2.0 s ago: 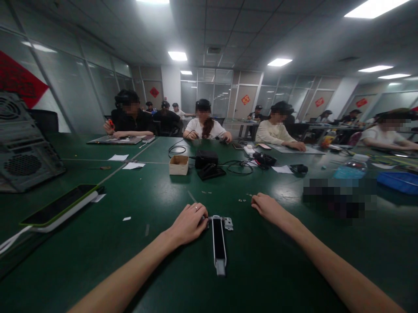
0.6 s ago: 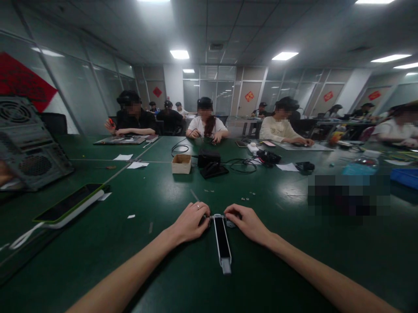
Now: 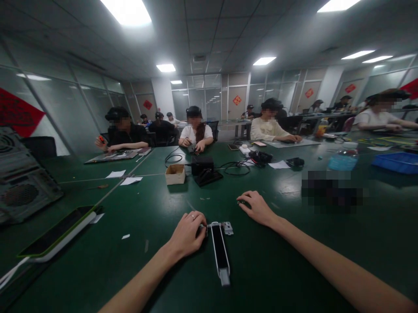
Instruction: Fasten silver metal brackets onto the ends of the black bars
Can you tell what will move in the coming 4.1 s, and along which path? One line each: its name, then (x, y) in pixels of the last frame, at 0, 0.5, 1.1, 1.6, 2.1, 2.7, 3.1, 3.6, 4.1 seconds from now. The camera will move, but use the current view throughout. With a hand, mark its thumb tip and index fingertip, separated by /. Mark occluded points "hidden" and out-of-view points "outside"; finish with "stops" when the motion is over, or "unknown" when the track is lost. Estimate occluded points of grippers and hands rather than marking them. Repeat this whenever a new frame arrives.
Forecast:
right hand: (240, 204)/(237, 200) (237, 204)/(235, 205) (221, 225)/(217, 224) (221, 232)/(216, 228) (230, 224)/(229, 223) (230, 225)/(228, 226) stops

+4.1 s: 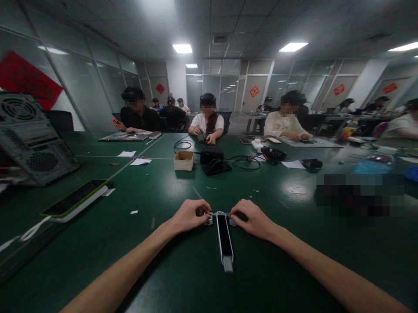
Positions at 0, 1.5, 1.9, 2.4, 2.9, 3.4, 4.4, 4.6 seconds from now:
right hand: (233, 216)/(232, 217) (232, 216)/(230, 216) (231, 216)/(229, 215) (231, 215)/(230, 215) (231, 215)/(230, 215) (240, 205)/(238, 204) (234, 216)/(233, 214) (233, 216)/(232, 214)

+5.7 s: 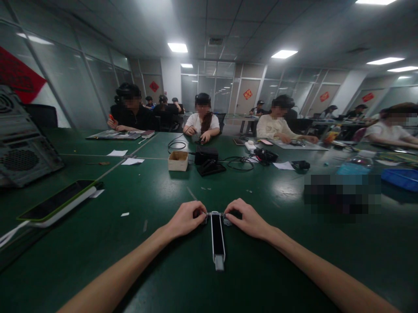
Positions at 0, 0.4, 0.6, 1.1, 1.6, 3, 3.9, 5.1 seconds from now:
left hand: (205, 215)/(207, 215) (204, 215)/(206, 216) (204, 215)/(207, 215) (205, 215)/(207, 216) (204, 215)/(207, 216) (218, 224)/(221, 220) (205, 215)/(204, 214) (204, 215)/(205, 216)
right hand: (227, 215)/(226, 216) (227, 216)/(226, 216) (227, 216)/(226, 215) (228, 212)/(226, 213) (229, 210)/(226, 213) (220, 221)/(221, 221) (227, 217)/(226, 217) (227, 217)/(226, 217)

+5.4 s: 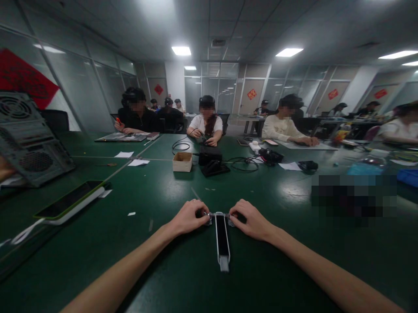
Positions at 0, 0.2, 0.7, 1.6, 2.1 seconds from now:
black bar with silver frame and metal brackets: (222, 239) (222, 238) (221, 238) (230, 230) (270, 189)
left hand: (208, 217)/(209, 216) (207, 213)/(209, 215) (208, 208)/(208, 214) stops
right hand: (231, 217)/(230, 217) (231, 217)/(230, 217) (231, 217)/(230, 215) (225, 235)/(224, 230) (272, 192)/(272, 190)

